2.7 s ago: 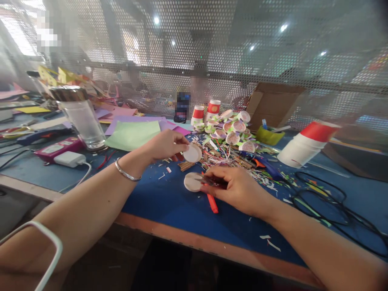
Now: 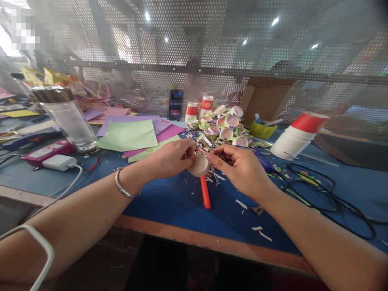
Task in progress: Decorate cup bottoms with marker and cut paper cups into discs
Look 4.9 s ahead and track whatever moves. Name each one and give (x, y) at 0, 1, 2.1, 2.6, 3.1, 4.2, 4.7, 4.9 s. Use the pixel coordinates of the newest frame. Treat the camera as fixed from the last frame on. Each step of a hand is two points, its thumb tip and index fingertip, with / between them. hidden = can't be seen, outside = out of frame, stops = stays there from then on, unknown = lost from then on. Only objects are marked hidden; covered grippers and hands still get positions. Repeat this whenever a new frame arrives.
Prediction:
white paper cup bottom: (198, 165) (199, 195) (205, 122) (199, 123) (203, 133) (200, 127) (197, 121) (200, 119)
white paper cup bottom: (199, 171) (200, 203) hidden hidden hidden hidden hidden hidden
small dark thread snips: (223, 158) (223, 155) (225, 122) (215, 121) hidden (230, 140) (208, 153) (205, 158)
left hand: (189, 159)/(190, 159) (203, 190)/(206, 186) (214, 128)/(207, 127) (205, 124)/(199, 126) (206, 131)/(201, 133) (204, 124)/(196, 129) (198, 119)/(194, 123) (199, 118)/(195, 120)
right hand: (205, 159)/(208, 161) (207, 156)/(210, 158) (211, 123)/(212, 124) (203, 120)/(203, 123) (206, 128)/(205, 133) (219, 141)/(222, 145) (210, 153)/(212, 151) (211, 158)/(209, 154)

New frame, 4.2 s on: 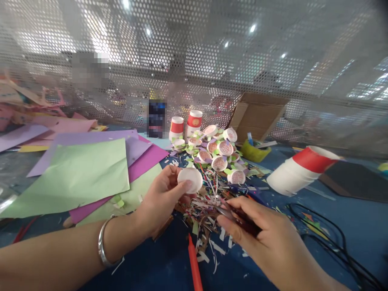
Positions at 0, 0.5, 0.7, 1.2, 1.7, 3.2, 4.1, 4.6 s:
white paper cup bottom: (190, 180) (185, 170) (189, 173) (176, 199) (185, 215) (187, 212) (188, 210) (189, 215)
small dark thread snips: (238, 217) (203, 225) (199, 239) (203, 239) (208, 232) (206, 230) (213, 224) (209, 224)
left hand: (195, 179)/(183, 179) (187, 170)/(180, 171) (188, 174)/(181, 174) (181, 201)/(169, 201) (195, 237)/(177, 229) (189, 226)/(179, 220) (189, 225)/(182, 218) (185, 228)/(185, 224)
right hand: (220, 218)/(223, 219) (206, 228)/(207, 217) (207, 238)/(203, 227) (196, 247)/(198, 240) (202, 230)/(207, 250) (202, 229)/(220, 253) (210, 222)/(222, 250) (208, 222)/(219, 251)

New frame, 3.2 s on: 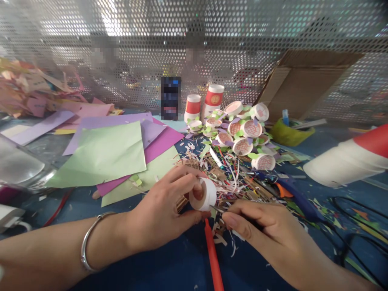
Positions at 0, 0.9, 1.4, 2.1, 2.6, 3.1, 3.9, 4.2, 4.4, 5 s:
white paper cup bottom: (204, 195) (205, 193) (206, 198) (200, 195) (201, 225) (205, 235) (206, 213) (207, 215) (206, 216) (208, 219)
small dark thread snips: (226, 215) (235, 211) (230, 209) (234, 211) (237, 222) (240, 216) (235, 218) stops
left hand: (206, 210)/(195, 203) (207, 208)/(199, 201) (202, 211)/(202, 207) (198, 201)/(205, 195) (207, 228)/(209, 227) (219, 239)/(217, 236) (214, 216)/(213, 215) (213, 219)/(211, 221) (213, 223)/(209, 225) (220, 223)/(206, 225)
right hand: (222, 214)/(242, 241) (232, 208)/(244, 238) (229, 208)/(241, 239) (232, 211)/(249, 235) (218, 223)/(220, 231) (219, 223)/(228, 235) (223, 221)/(224, 219) (224, 224)/(229, 228) (224, 226)/(231, 235) (225, 224)/(243, 245)

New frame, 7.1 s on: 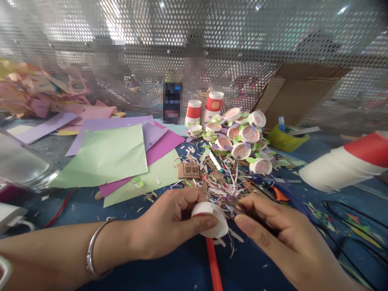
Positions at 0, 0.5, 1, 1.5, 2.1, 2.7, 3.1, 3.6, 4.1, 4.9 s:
white paper cup bottom: (210, 219) (203, 203) (196, 206) (204, 222) (204, 220) (205, 213) (207, 212) (205, 209) (206, 215) (209, 242)
small dark thread snips: (241, 213) (236, 213) (234, 223) (228, 226) (227, 226) (228, 224) (229, 225) (230, 225) (242, 215) (240, 220)
left hand: (220, 222)/(206, 222) (214, 204)/(208, 195) (215, 222)/(190, 212) (220, 261)/(197, 225) (210, 236)/(195, 227) (221, 243)/(197, 224) (218, 238)/(199, 224) (220, 237)/(200, 214) (224, 219)/(215, 213) (226, 217)/(216, 246)
right hand: (231, 216)/(239, 234) (226, 213)/(228, 219) (226, 227)/(227, 238) (228, 229)/(243, 256) (227, 232)/(243, 256) (227, 231)/(239, 253) (227, 231)/(247, 254) (227, 231)/(242, 251) (231, 220)/(234, 222) (220, 234)/(233, 240)

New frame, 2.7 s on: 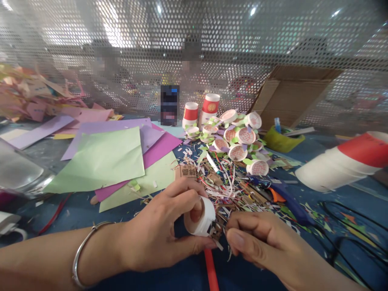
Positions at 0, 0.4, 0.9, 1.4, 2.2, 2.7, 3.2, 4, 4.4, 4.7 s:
white paper cup bottom: (200, 217) (202, 215) (200, 212) (202, 219) (204, 246) (202, 218) (203, 218) (207, 226) (207, 220) (207, 211)
small dark thread snips: (223, 227) (224, 228) (226, 228) (237, 218) (235, 224) (236, 216) (235, 220) (237, 225) (238, 212) (235, 205)
left hand: (216, 248)/(192, 228) (213, 242)/(194, 229) (215, 241)/(195, 218) (218, 223)/(211, 216) (221, 221)/(211, 250) (210, 196)/(214, 217) (211, 201)/(214, 218) (215, 214)/(218, 225) (211, 211)/(215, 199) (216, 221)/(215, 196)
right hand: (221, 236)/(234, 257) (222, 235)/(243, 258) (222, 236)/(238, 255) (226, 224)/(230, 225) (216, 238)/(229, 243) (226, 219)/(228, 230) (225, 225)/(226, 231) (226, 229)/(236, 248) (230, 216)/(232, 228) (231, 209)/(232, 224)

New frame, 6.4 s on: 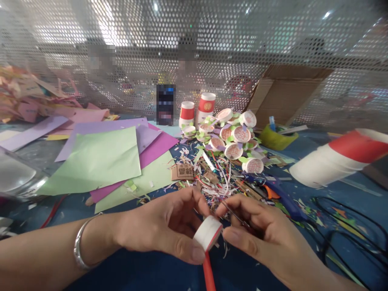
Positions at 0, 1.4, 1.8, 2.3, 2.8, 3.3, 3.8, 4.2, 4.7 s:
white paper cup bottom: (207, 233) (198, 210) (199, 207) (199, 206) (196, 206) (196, 202) (194, 200) (198, 209) (200, 215)
small dark thread snips: (236, 217) (221, 225) (221, 224) (220, 223) (220, 226) (220, 223) (220, 214) (221, 218) (220, 223)
left hand: (209, 260)/(209, 216) (193, 223)/(212, 201) (202, 227)/(204, 189) (201, 225)/(205, 190) (192, 218)/(208, 194) (193, 217)/(201, 189) (194, 215)/(200, 187) (196, 224)/(211, 197) (196, 230)/(216, 209)
right hand: (220, 227)/(216, 218) (214, 227)/(231, 247) (216, 227)/(237, 248) (215, 224)/(235, 246) (213, 230)/(235, 251) (214, 225)/(235, 248) (218, 215)/(238, 240) (217, 219)/(235, 243) (217, 227)/(241, 252)

